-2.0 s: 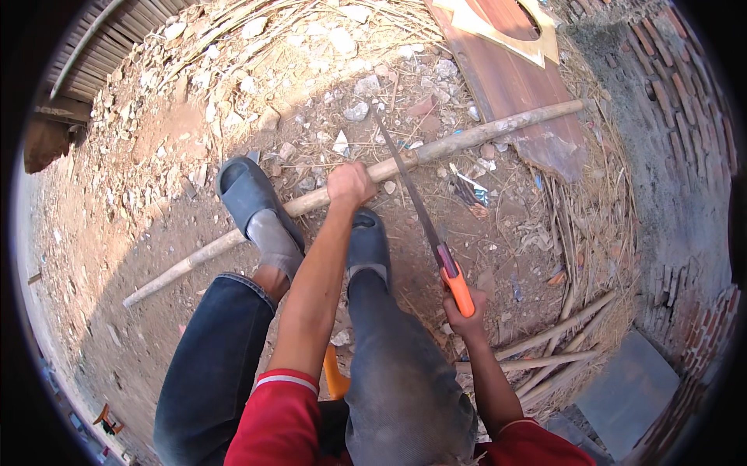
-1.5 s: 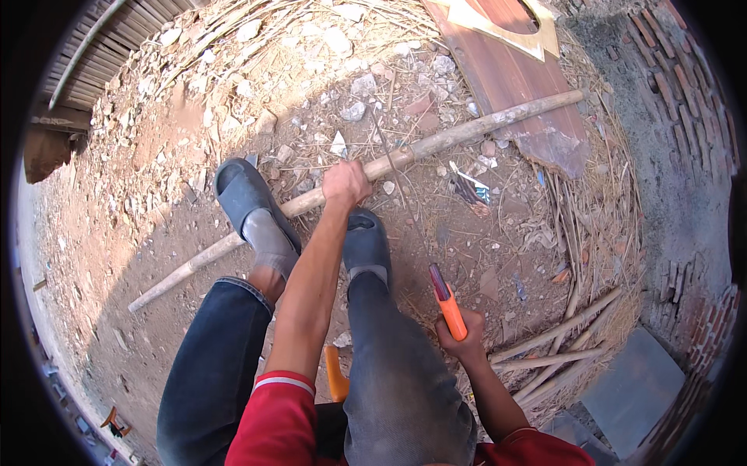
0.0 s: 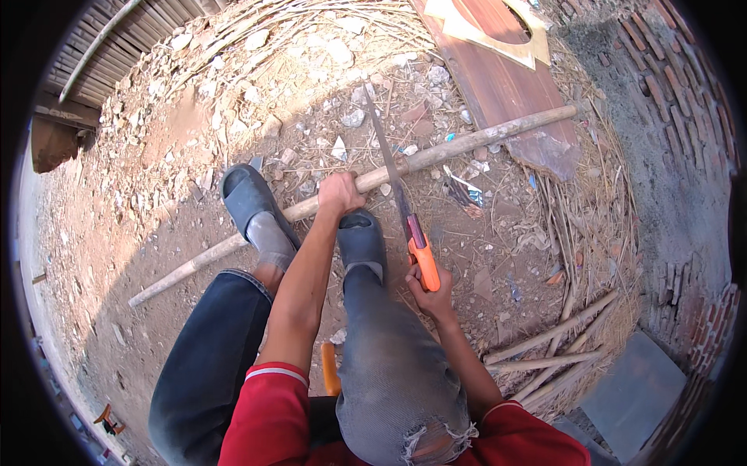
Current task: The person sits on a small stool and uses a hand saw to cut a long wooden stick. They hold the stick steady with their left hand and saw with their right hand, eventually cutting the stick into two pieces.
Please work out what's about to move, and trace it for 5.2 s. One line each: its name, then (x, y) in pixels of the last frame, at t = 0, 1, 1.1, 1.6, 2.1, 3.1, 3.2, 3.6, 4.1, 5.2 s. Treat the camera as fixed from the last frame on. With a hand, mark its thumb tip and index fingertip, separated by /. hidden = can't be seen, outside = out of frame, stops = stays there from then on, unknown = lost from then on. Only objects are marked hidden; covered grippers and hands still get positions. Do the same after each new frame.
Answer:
hand saw with orange handle: (399, 196) (408, 221) (427, 258) (411, 196) (408, 196) (382, 170) (380, 164) (407, 211) (422, 247) (404, 197)
left hand: (362, 196)/(353, 184) (349, 186)/(346, 182) (353, 182)/(350, 178) (357, 188)/(349, 179) (359, 182)/(348, 175) (354, 193)/(351, 187) (355, 193)/(351, 187) (355, 189)/(351, 183) stops
right hand: (408, 275)/(413, 272) (423, 292)/(429, 296) (441, 325)/(445, 326) (442, 260)/(447, 271) (428, 269)/(434, 275) (399, 238)/(408, 241) (401, 244)/(411, 248) (425, 290)/(430, 295) (441, 318)/(448, 320) (421, 264)/(423, 266)

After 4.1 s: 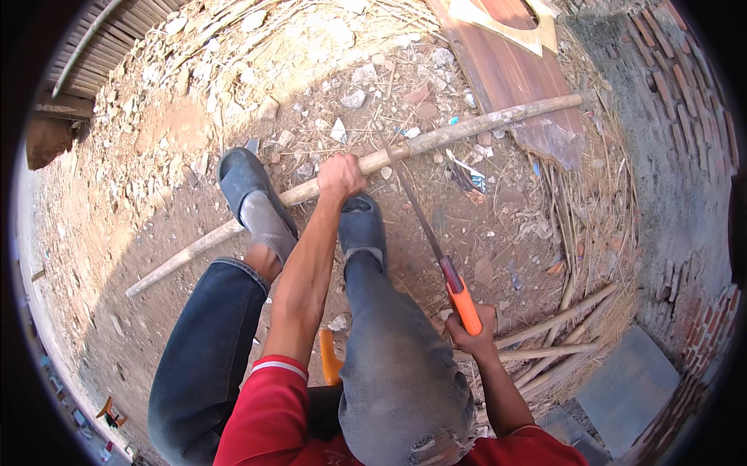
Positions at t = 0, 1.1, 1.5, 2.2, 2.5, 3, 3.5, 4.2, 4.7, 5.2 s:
hand saw with orange handle: (430, 235) (413, 183) (432, 241) (410, 173) (398, 161) (420, 168) (419, 220) (405, 181) (410, 199) (431, 242)
left hand: (357, 176)/(352, 168) (357, 171)/(355, 163) (357, 169)/(354, 161) (373, 176)/(361, 165) (368, 173)/(360, 163) (365, 171)/(357, 162) (360, 170)/(356, 161) (355, 174)/(350, 167) (355, 166)/(351, 161) (356, 166)/(351, 159)
right hand: (446, 310)/(453, 312) (428, 254)/(430, 255) (452, 317)/(455, 324) (431, 243)/(431, 243) (420, 222)/(420, 227) (435, 254)/(435, 253) (439, 295)/(440, 300) (427, 263)/(430, 268) (432, 286)/(434, 282) (441, 304)/(442, 302)

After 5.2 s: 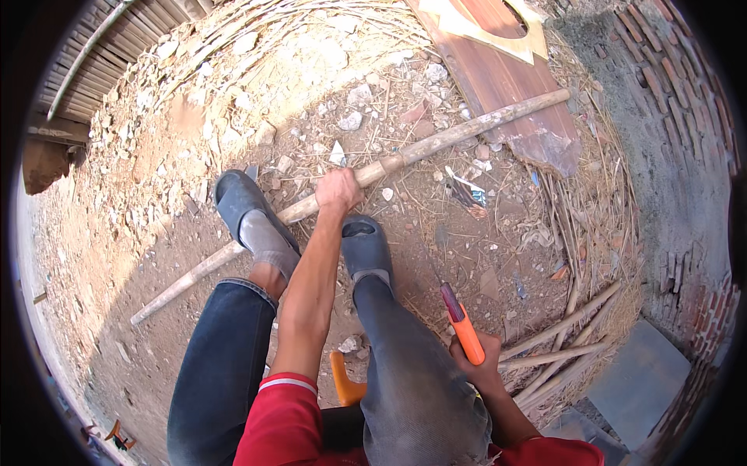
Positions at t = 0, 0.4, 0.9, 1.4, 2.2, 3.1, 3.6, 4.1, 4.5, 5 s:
hand saw with orange handle: (432, 261) (432, 257) (404, 207) (403, 194) (421, 184) (401, 190) (396, 206) (386, 185) (390, 199) (412, 216)
long wooden stick: (366, 176) (366, 175) (366, 178) (357, 172) (362, 171) (360, 170) (361, 170) (359, 173) (356, 164) (359, 170)
left hand: (352, 190)/(346, 182) (352, 189)/(346, 182) (354, 196)/(347, 187) (348, 187)/(342, 180) (348, 185)/(343, 178) (347, 175)/(339, 168) (349, 182)/(343, 176) stops
right hand: (446, 321)/(447, 319) (447, 321)/(449, 320) (436, 285)/(440, 289) (440, 265)/(438, 261) (449, 267)/(452, 273) (432, 236)/(433, 240) (406, 264)/(410, 264) (409, 262)/(415, 254) (399, 256)/(403, 246) (436, 287)/(439, 284)

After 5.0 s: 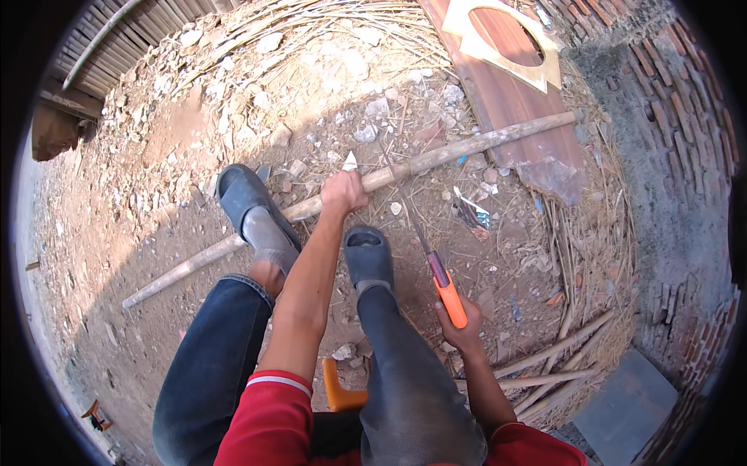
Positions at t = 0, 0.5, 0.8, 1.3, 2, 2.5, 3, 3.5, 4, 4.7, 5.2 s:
hand saw with orange handle: (421, 233) (426, 256) (439, 218) (407, 232) (422, 176) (427, 164) (415, 216) (427, 253) (416, 224) (420, 235) (423, 268)
long wooden stick: (371, 182) (371, 181) (394, 191) (375, 186) (373, 186) (365, 174) (371, 177) (368, 178) (366, 170) (369, 176) (370, 175)
left hand: (358, 193)/(354, 186) (358, 192)/(352, 185) (363, 193)/(357, 186) (359, 199)/(354, 191) (358, 195)/(353, 186) (353, 188)/(351, 176) (362, 189)/(347, 181) (357, 188)/(350, 182) (350, 179)/(343, 173) (354, 185)/(350, 180) (355, 187)/(351, 181)
right hand: (437, 303)/(441, 301) (446, 335)/(448, 333) (456, 287)/(453, 282) (407, 300)/(413, 308) (448, 221)/(454, 218) (446, 253)/(444, 249) (438, 291)/(438, 290) (448, 334)/(449, 334) (437, 304)/(437, 300) (435, 300)/(435, 297) (443, 333)/(440, 324)

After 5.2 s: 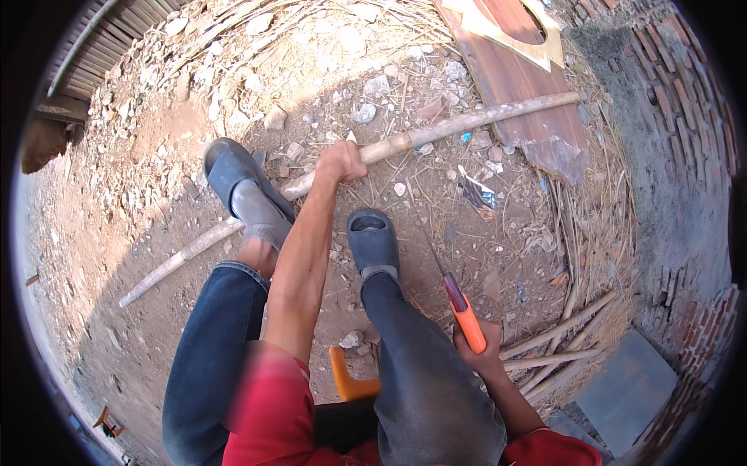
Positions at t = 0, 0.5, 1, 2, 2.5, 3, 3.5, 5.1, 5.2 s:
hand saw with orange handle: (433, 250) (436, 266) (437, 259) (432, 242) (424, 217) (425, 224) (420, 186) (434, 198) (428, 197)
right hand: (456, 318)/(452, 309) (451, 327)/(447, 319) (446, 322)/(445, 321) (445, 313)/(446, 316) (444, 299)/(445, 300) (441, 296)/(443, 297) (452, 251)/(451, 255) (485, 246)/(481, 249) (470, 259)/(468, 263)

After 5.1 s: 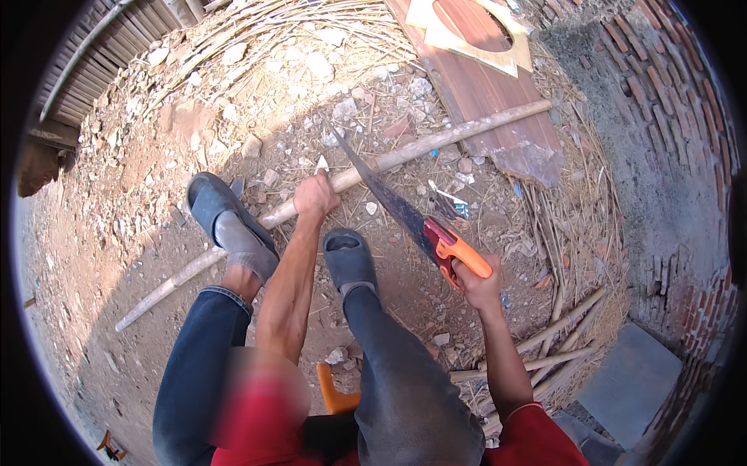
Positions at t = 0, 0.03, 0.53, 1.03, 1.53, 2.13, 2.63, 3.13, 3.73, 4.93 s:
hand saw with orange handle: (406, 216) (400, 215) (402, 225) (420, 163) (456, 220) (416, 236) hidden hidden (478, 377) (475, 261)
long wooden stick: (344, 181) (339, 180) (348, 179) (352, 187) (345, 201) (346, 209) (328, 212) (328, 212) (328, 212) (364, 222)
left hand: (332, 184)/(323, 176) (332, 187)/(323, 178) (334, 189)/(328, 182) (343, 199)/(334, 186) (343, 215)/(325, 202) (339, 222)/(331, 208) (329, 257)/(322, 242) (329, 292)/(320, 281) (345, 264)/(336, 247) (350, 234)/(355, 218)
right hand: (457, 259)/(455, 261) (443, 272)/(443, 276) (431, 287)/(432, 279) (457, 142)/(465, 98) (470, 293)/(470, 286) (430, 302)/(429, 296) (451, 330)/(450, 325) (455, 335)/(453, 330) (471, 372)/(474, 366) (474, 348)/(475, 338)

